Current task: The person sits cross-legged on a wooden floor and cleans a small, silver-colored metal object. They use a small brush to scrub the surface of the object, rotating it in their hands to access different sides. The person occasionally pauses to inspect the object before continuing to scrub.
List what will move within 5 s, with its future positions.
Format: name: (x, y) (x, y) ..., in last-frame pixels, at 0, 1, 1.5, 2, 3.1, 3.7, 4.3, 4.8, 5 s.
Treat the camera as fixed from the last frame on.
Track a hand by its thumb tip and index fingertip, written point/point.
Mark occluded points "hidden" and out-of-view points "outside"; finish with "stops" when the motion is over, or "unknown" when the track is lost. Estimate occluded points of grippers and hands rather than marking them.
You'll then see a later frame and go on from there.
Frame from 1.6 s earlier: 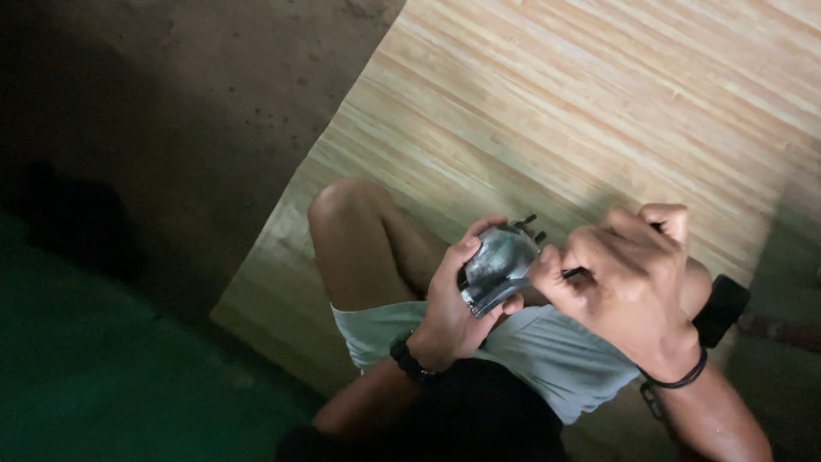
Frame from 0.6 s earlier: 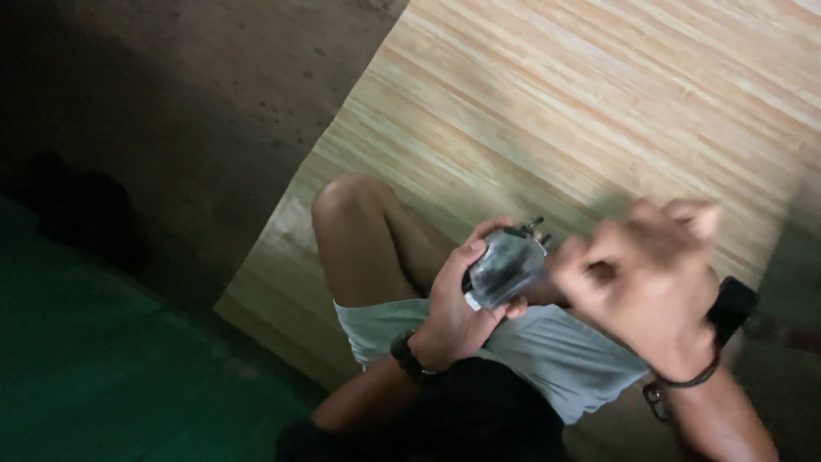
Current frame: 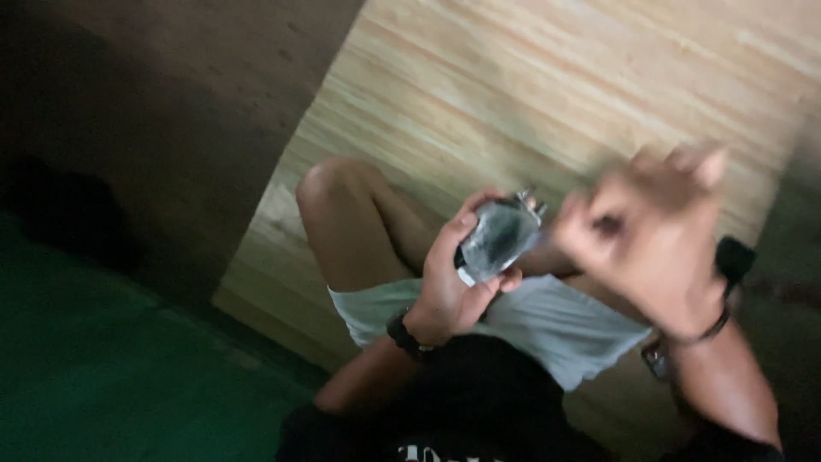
small dark brush: (597, 227) (579, 250) (581, 254) (576, 251) (551, 248) (583, 220) (600, 203) (592, 229) (570, 246)
right hand: (579, 191)/(601, 233) (557, 215)/(591, 247) (562, 210)/(586, 256) (556, 214)/(582, 255) (525, 212)/(558, 245) (553, 188)/(563, 226) (577, 168)/(598, 198) (569, 195)/(583, 237) (547, 211)/(582, 252)

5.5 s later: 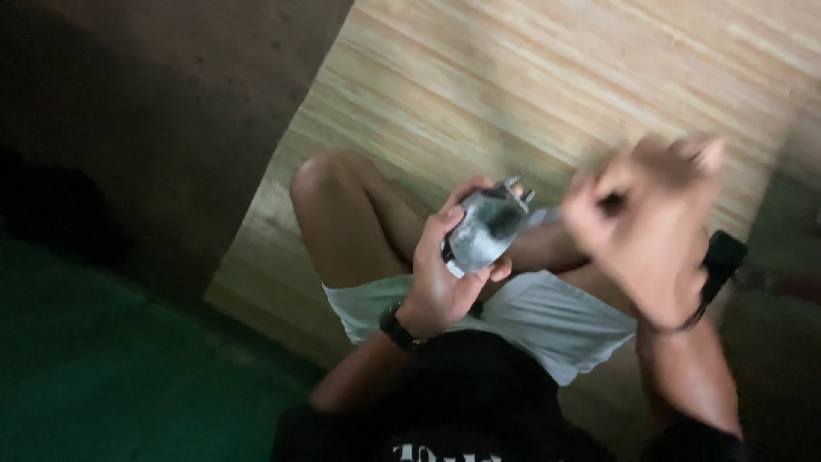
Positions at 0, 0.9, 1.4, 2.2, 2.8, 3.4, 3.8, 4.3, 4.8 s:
silver metal part with two prongs: (485, 226) (473, 230) (478, 228) (480, 230) (476, 233) (467, 230) (457, 230) (460, 231) (455, 227)
small dark brush: (605, 203) (545, 243) (567, 229) (559, 233) (551, 230) (584, 204) (550, 244) (548, 245) (542, 243)
left hand: (461, 209)/(490, 188) (440, 201)/(484, 189) (447, 201)/(483, 190) (460, 207)/(490, 194) (461, 209)/(487, 194) (411, 232)/(494, 197) (386, 275)/(481, 204) (402, 291)/(486, 206) (411, 294)/(480, 202)
right hand: (585, 170)/(598, 208) (524, 208)/(558, 248) (542, 192)/(560, 225) (531, 198)/(559, 235) (536, 191)/(564, 227) (556, 168)/(585, 197) (536, 202)/(574, 251) (527, 208)/(568, 248) (520, 203)/(560, 244)

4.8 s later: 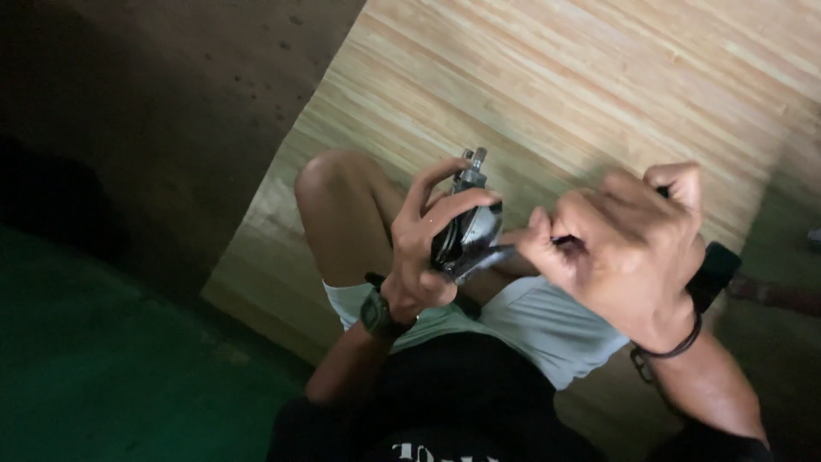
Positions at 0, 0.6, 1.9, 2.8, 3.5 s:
silver metal part with two prongs: (467, 223) (454, 199) (459, 188) (454, 193) (461, 205)
small dark brush: (550, 243) (602, 174) (537, 225) (506, 262) (551, 194)
left hand: (424, 288)/(491, 200) (480, 218)/(470, 168) (416, 173)/(468, 134) (425, 173)/(454, 152) (433, 183)/(461, 160)
right hand: (530, 203)/(569, 243) (654, 148)/(577, 174) (505, 224)/(518, 220) (501, 245)/(506, 237) (530, 183)/(540, 197)

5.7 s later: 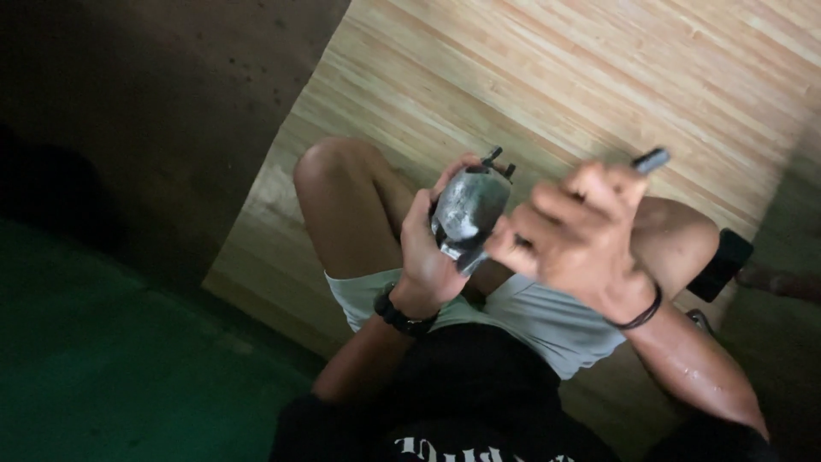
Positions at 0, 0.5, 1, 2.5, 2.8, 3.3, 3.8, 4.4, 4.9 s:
small dark brush: (561, 213) (563, 214) (590, 191) (562, 206) (564, 209) (564, 210) (587, 191) (552, 219) (574, 208)
right hand: (537, 210)/(563, 221) (587, 189)/(597, 213) (528, 185)/(549, 212) (510, 202)/(537, 216) (519, 203)/(531, 223) (509, 206)/(535, 224) (550, 181)/(563, 209) (554, 191)/(556, 218) (537, 191)/(549, 195)

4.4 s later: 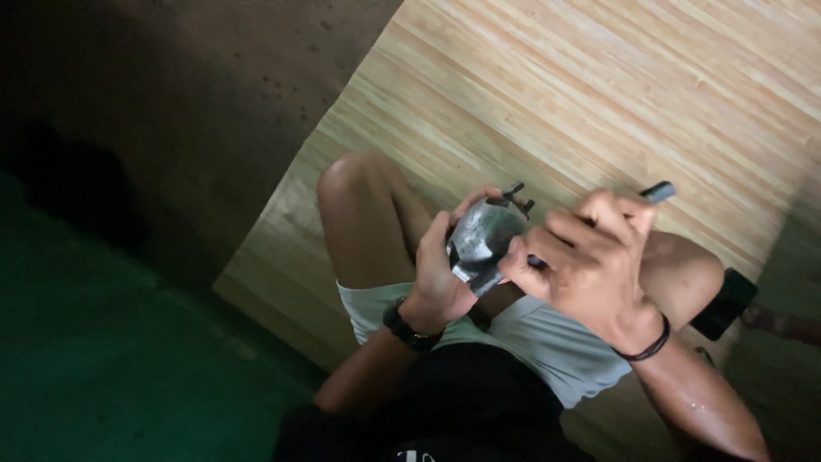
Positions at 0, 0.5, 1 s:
small dark brush: (567, 241) (588, 233) (610, 211)
right hand: (570, 215)/(571, 241) (554, 215)/(564, 220) (549, 202)/(567, 224)

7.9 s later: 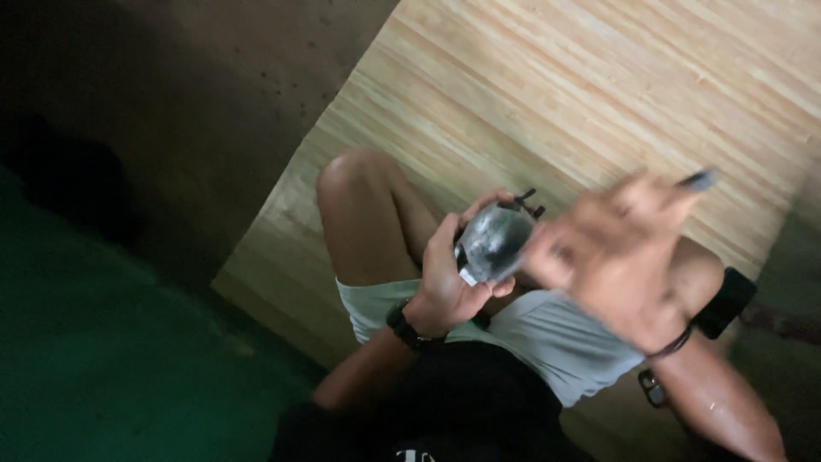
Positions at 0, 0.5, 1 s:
small dark brush: (598, 231) (618, 208) (599, 218)
right hand: (556, 211)/(575, 232) (598, 200)/(592, 221) (536, 213)/(565, 219)

